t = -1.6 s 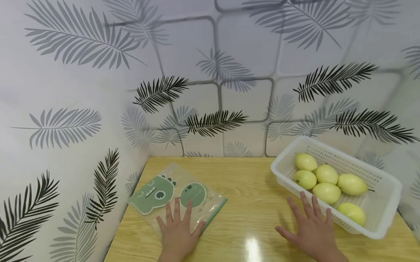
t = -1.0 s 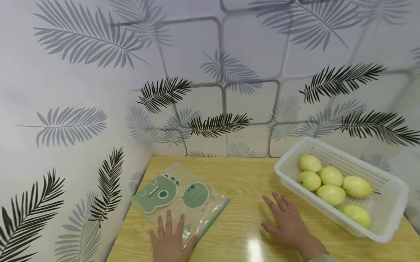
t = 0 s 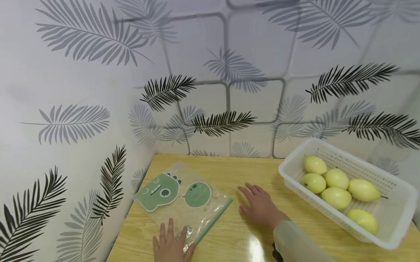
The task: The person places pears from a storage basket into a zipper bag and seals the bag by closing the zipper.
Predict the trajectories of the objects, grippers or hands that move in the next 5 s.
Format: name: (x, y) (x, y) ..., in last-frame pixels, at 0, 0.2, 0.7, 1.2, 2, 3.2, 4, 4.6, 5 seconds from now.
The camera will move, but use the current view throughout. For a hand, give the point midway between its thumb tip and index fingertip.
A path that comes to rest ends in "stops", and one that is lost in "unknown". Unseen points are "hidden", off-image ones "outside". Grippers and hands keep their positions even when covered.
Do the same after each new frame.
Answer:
clear zipper bag with green dinosaur print: (183, 202) (183, 202) (184, 202) (183, 202) (182, 215) (201, 235) (201, 234) stops
left hand: (193, 228) (194, 229) (194, 239) (195, 242) (209, 254) (248, 251) (244, 224) (241, 219) (239, 218)
right hand: (238, 192) (235, 191) (234, 194) (230, 194) (230, 200) (242, 199) (268, 209) (250, 212) (242, 212)

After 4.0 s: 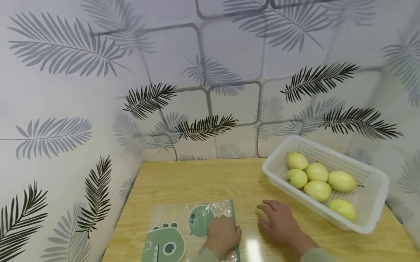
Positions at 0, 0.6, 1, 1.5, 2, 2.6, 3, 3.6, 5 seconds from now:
clear zipper bag with green dinosaur print: (192, 236) (193, 233) (192, 233) (193, 232) (196, 231) (201, 229) (203, 227) (197, 227) (198, 228)
left hand: (233, 223) (230, 218) (227, 216) (226, 218) (213, 211) (209, 208) (214, 209) (228, 218) (209, 212)
right hand: (255, 205) (238, 210) (230, 210) (231, 212) (240, 213) (244, 212) (243, 212) (234, 213) (242, 213)

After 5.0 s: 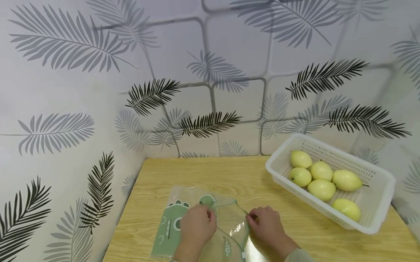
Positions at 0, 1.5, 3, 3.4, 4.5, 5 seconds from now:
clear zipper bag with green dinosaur print: (200, 226) (189, 227) (187, 227) stops
yellow pear: (346, 180) (346, 180) (343, 182) (343, 183) (344, 165) (331, 154)
right hand: (245, 211) (302, 163) (331, 172) (331, 174) (331, 159) (317, 149)

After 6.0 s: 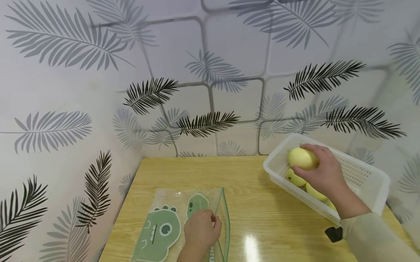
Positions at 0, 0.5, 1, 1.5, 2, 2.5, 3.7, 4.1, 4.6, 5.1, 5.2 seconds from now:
clear zipper bag with green dinosaur print: (185, 226) (185, 227) (184, 226) (184, 226) (184, 225) (184, 225) (186, 225) (187, 225) (192, 220) stops
yellow pear: (303, 159) (283, 168) (269, 178) (256, 190) (243, 204) (234, 214) (222, 216) (221, 215) (219, 210) stops
left hand: (216, 215) (216, 214) (216, 214) (215, 214) (216, 213) (216, 213) (215, 211) (215, 209) (213, 205) stops
right hand: (291, 155) (272, 165) (259, 174) (247, 186) (236, 200) (228, 208) (218, 210) (218, 209) (224, 201) (243, 183) (248, 179)

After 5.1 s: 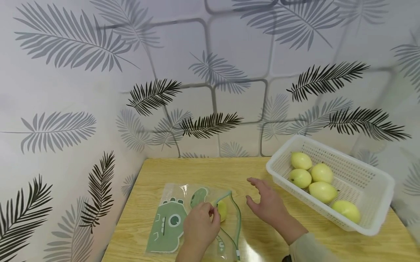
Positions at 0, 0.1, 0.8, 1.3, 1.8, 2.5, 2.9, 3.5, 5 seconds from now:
yellow pear: (323, 192) (323, 192) (320, 190) (318, 189) (318, 189) (317, 189) (317, 186) (308, 175) (243, 205)
right hand: (246, 184) (251, 180) (298, 168) (308, 177) (309, 181) (306, 182) (305, 181) (297, 171) (238, 200)

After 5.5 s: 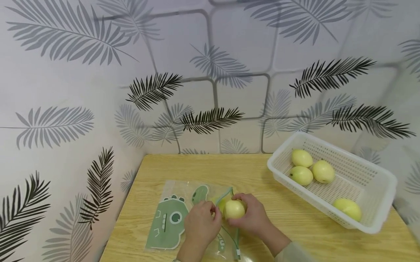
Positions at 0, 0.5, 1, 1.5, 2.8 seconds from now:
yellow pear: (234, 210) (229, 215) (223, 215) (222, 219) (222, 219)
right hand: (229, 204) (225, 208) (223, 208) (231, 205) (321, 163)

